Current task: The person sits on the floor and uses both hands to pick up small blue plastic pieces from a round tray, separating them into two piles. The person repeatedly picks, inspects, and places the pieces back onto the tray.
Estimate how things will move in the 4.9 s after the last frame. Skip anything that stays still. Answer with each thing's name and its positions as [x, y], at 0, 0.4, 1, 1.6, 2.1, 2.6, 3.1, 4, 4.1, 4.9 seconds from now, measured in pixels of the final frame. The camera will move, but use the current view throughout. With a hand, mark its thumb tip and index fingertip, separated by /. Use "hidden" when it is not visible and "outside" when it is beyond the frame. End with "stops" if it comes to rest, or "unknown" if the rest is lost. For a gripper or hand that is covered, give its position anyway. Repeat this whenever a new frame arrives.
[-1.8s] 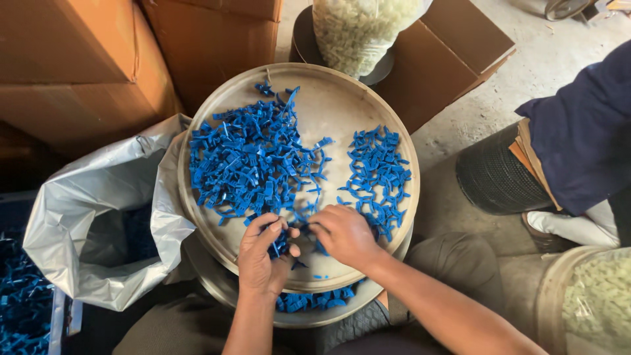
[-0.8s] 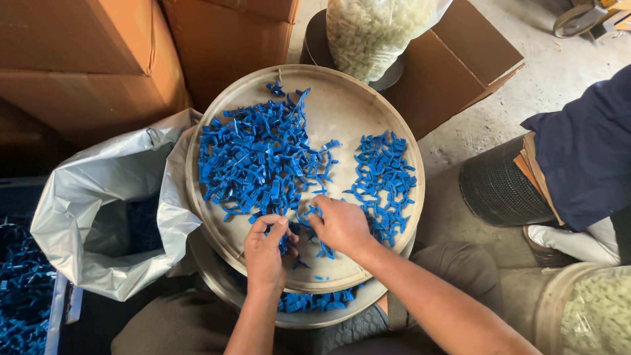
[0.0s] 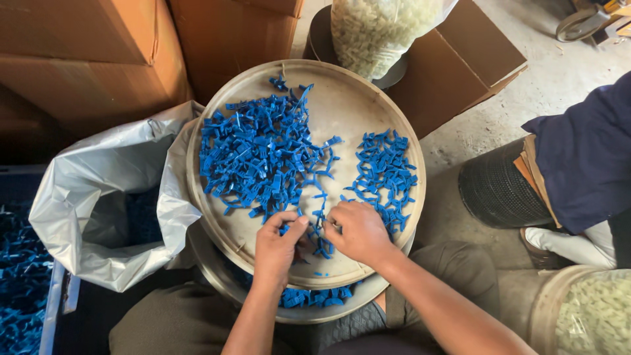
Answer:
handful of blue plastic pieces: [285, 230] [306, 238] [299, 241] [295, 234] [290, 236] [285, 238] [297, 243] [298, 233] [288, 228] [296, 247]
left hand: [304, 220]/[302, 220] [319, 238]/[313, 239] [297, 223]/[295, 221] [315, 231]/[314, 234] [313, 243]/[309, 242] [288, 219]/[285, 213] [302, 225]/[299, 218] [319, 232]/[318, 232] [308, 223]/[308, 226] [297, 220]/[301, 221]
right hand: [325, 227]/[335, 226] [322, 243]/[331, 242] [328, 217]/[335, 215] [318, 246]/[311, 237] [342, 226]/[340, 225] [325, 235]/[325, 223] [335, 222]/[338, 213] [328, 235]/[326, 245] [339, 225]/[332, 239] [365, 192]/[359, 199]

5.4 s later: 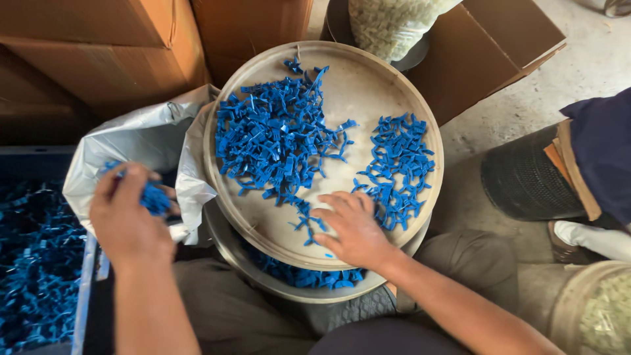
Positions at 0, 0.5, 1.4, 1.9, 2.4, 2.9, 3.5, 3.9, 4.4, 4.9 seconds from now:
handful of blue plastic pieces: hidden hidden hidden hidden hidden hidden [310, 222] [328, 232] [332, 225] [271, 215]
left hand: [136, 172]/[138, 172] [161, 173]/[141, 171] [273, 197]/[273, 197] [269, 191]/[272, 199] [263, 188]/[268, 198] [289, 194]/[291, 204] [312, 207]/[318, 210] [338, 237]/[339, 233] [332, 236]/[335, 243] [266, 197]/[274, 203]
right hand: [319, 237]/[316, 212] [313, 234]/[318, 229] [310, 219]/[307, 209] [350, 202]/[346, 194] [311, 220]/[314, 216] [336, 198]/[341, 197] [328, 202]/[322, 196] [326, 219]/[326, 217] [336, 208]/[336, 211] [368, 194]/[370, 184]

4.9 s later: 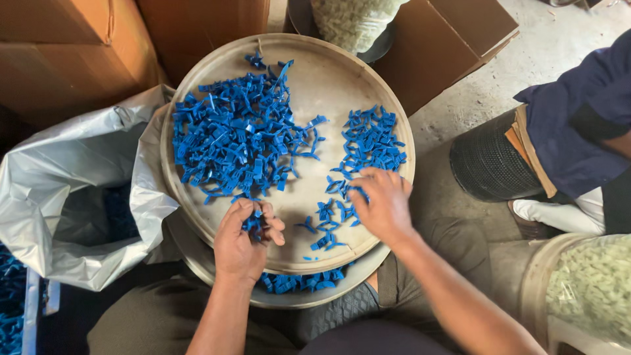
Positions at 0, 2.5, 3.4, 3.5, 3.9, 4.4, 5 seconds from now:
handful of blue plastic pieces: [254, 223] hidden [293, 221] [299, 227] [304, 224] [294, 223] [282, 222]
left hand: [248, 204]/[256, 210] [405, 118]/[405, 119] [298, 211]/[301, 217] [301, 214]/[302, 222] [298, 226]/[295, 208] [307, 223]/[301, 211] [291, 209]/[290, 206]
right hand: [352, 193]/[353, 182] [362, 164]/[359, 155] [320, 221]/[318, 226] [316, 231]/[322, 231] [344, 203]/[351, 204] [321, 216]/[319, 202] [346, 200]/[351, 195]

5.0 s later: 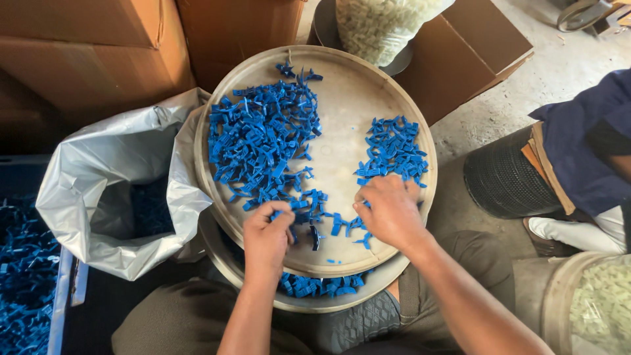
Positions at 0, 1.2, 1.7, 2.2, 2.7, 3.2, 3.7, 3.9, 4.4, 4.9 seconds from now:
handful of blue plastic pieces: [286, 227] hidden hidden hidden hidden [276, 192] [297, 225] [278, 224] [254, 225] [273, 231]
left hand: [295, 215]/[294, 212] [369, 217]/[359, 213] unknown
right hand: [350, 207]/[356, 203] [350, 227]/[346, 209] unknown

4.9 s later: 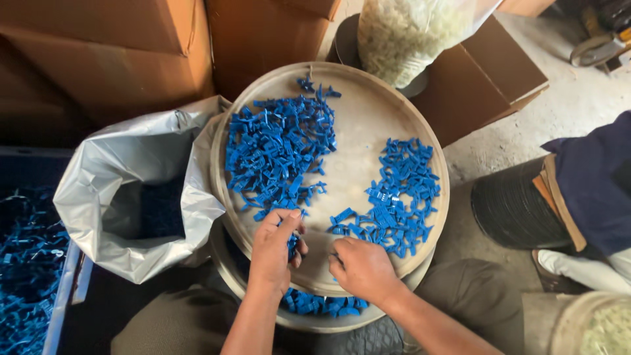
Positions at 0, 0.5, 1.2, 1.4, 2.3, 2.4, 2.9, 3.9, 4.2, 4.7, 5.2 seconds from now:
handful of blue plastic pieces: [293, 244] [292, 245] [305, 233] [315, 243] [277, 235] [283, 237] [300, 237] [289, 245] [301, 241] [299, 248] [274, 250]
left hand: [293, 214]/[297, 221] [291, 213]/[291, 222] [321, 227]/[322, 236] [333, 245]/[333, 249] [281, 213]/[279, 208] [289, 214]/[286, 211] [324, 237]/[318, 243] [296, 218]/[296, 220] [326, 242]/[319, 244] [319, 246]/[317, 251] [285, 230]/[285, 223]
right hand: [330, 258]/[334, 253] [327, 200]/[327, 185] [324, 236]/[321, 232] [341, 231]/[332, 211] [323, 250]/[325, 240] [338, 243]/[336, 236] [335, 236]/[335, 216] [323, 228]/[334, 225] [325, 251]/[318, 242] [339, 247]/[347, 235] [366, 239]/[360, 225]

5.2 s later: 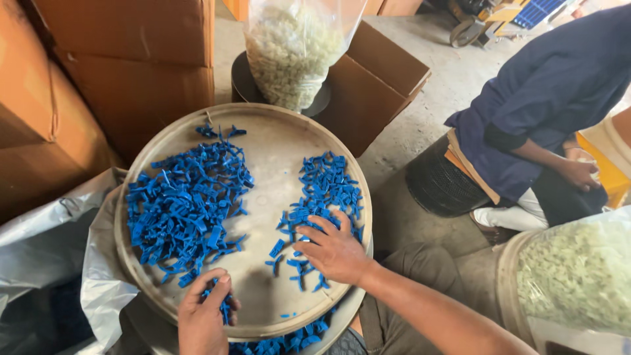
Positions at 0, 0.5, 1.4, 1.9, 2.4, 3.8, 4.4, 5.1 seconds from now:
handful of blue plastic pieces: [221, 304] [221, 296] outside hidden hidden hidden hidden hidden
small pile of blue plastic pieces: [323, 205] [326, 202] [287, 176] [317, 195] stops
left hand: [226, 279]/[226, 272] [220, 275]/[218, 271] outside [138, 267]/[92, 267] [239, 285]/[220, 260] [229, 283]/[222, 279] [267, 278]/[263, 272] [241, 274]/[239, 266]
right hand: [308, 258]/[297, 248] [329, 197]/[323, 180] [285, 252]/[284, 237] [257, 244]/[257, 220] [319, 260]/[325, 229] [275, 261]/[275, 253] [273, 278]/[272, 270] [297, 263]/[299, 258]

